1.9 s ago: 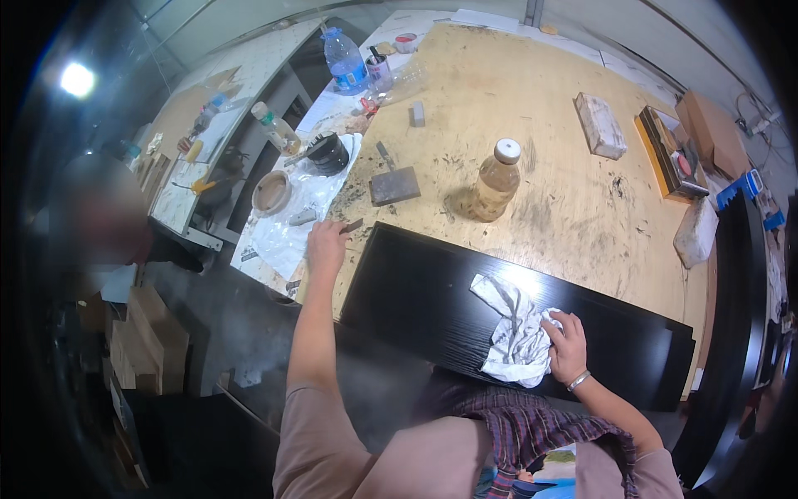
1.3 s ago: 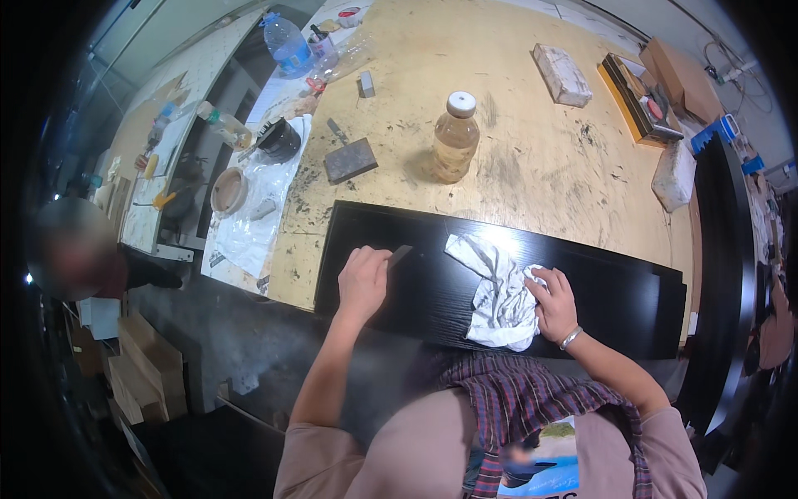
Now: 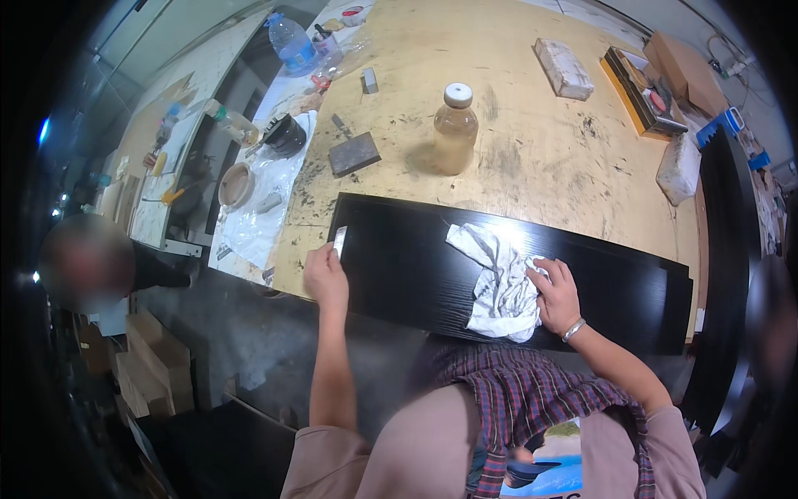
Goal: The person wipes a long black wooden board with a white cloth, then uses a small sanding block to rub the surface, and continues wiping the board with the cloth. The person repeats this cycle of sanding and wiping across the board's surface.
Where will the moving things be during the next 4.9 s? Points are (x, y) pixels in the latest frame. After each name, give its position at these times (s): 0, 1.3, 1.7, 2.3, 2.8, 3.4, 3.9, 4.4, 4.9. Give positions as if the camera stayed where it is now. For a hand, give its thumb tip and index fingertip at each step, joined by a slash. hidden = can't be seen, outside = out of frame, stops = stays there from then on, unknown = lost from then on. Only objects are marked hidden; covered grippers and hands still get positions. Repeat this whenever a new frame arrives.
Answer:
white stained cloth: (499, 284) (503, 255) (533, 258) (490, 280) (434, 293) (380, 269) (400, 265) (310, 300) (329, 273)
white-capped bottle of amber liquid: (454, 131) (454, 131) (454, 131) (454, 131) (454, 131) (407, 193) (456, 191) (490, 131) (495, 144)
thin metal scraper blade: (339, 243) (314, 244) stops
left hand: (340, 253)/(340, 247) (470, 270)/(467, 255) (512, 277)/(507, 261) (457, 268)/(465, 271) (394, 306)/(389, 277) (345, 260)/(355, 240) (367, 247)/(383, 227) (285, 317)/(290, 305) (380, 232)/(354, 208)
right hand: (542, 294)/(530, 272) (544, 266)/(537, 258) (567, 264)/(560, 254) (511, 272)/(508, 243) (470, 188)/(478, 162) (430, 205)/(416, 169) (468, 197)/(447, 179) (472, 160)/(487, 119) (506, 235)/(512, 213)

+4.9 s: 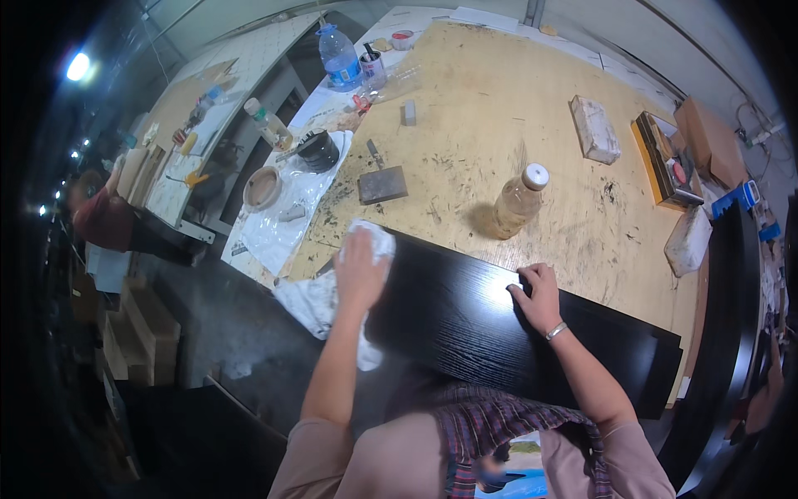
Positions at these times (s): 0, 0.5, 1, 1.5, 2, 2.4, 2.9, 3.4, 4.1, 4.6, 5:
white stained cloth: (339, 293) (357, 289) (405, 316) (408, 327) (408, 303) (421, 310) (479, 318) (580, 313) (616, 317) (621, 357) (625, 355)
left hand: (394, 263)/(374, 236) (407, 265)/(387, 237) (469, 327)/(463, 289) (452, 352)/(453, 319) (484, 314)/(486, 283) (493, 322)/(494, 288) (532, 339)/(545, 308) (604, 338)/(620, 315) (612, 360)/(633, 340) (600, 412)/(629, 402) (609, 403)/(632, 401)
right hand: (512, 287)/(521, 267) (509, 282)/(517, 275) (511, 279)/(518, 275) (511, 279)/(518, 275) (511, 275)/(516, 274) (516, 286)/(522, 275) (644, 380)/(660, 377) (657, 380)/(664, 376) (656, 386)/(662, 381) stops

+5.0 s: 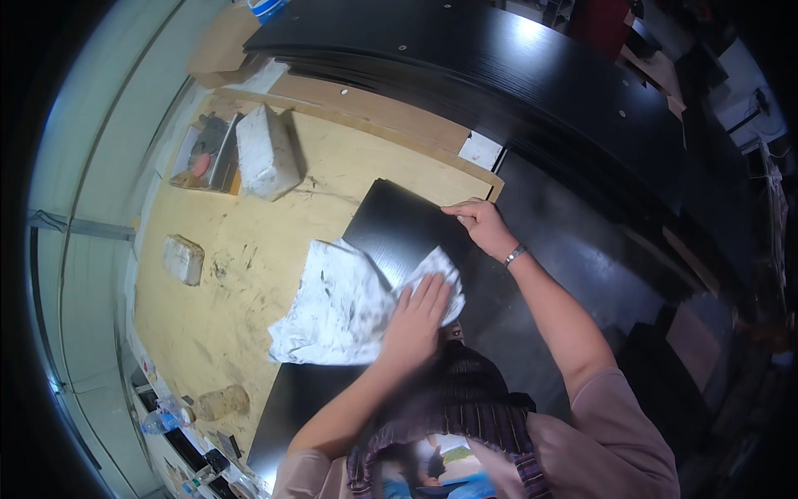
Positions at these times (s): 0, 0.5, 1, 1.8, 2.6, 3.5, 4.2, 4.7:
white stained cloth: (359, 309) (313, 399) outside (310, 471) (315, 491) outside outside outside
small grey sanding block: (251, 487) (251, 487) (251, 487) (253, 490) (243, 495) (261, 485) (242, 464) (249, 454)
left hand: (431, 324)/(444, 283) (365, 420)/(358, 392) outside (311, 468)/(295, 463) (315, 491)/(307, 488) outside outside outside
right hand: (459, 217)/(442, 209) (467, 203)/(456, 198) (457, 178)/(448, 168) (257, 477)/(254, 475) (240, 479)/(240, 476) (271, 470)/(265, 472) (248, 450)/(244, 448) (257, 443)/(254, 438)

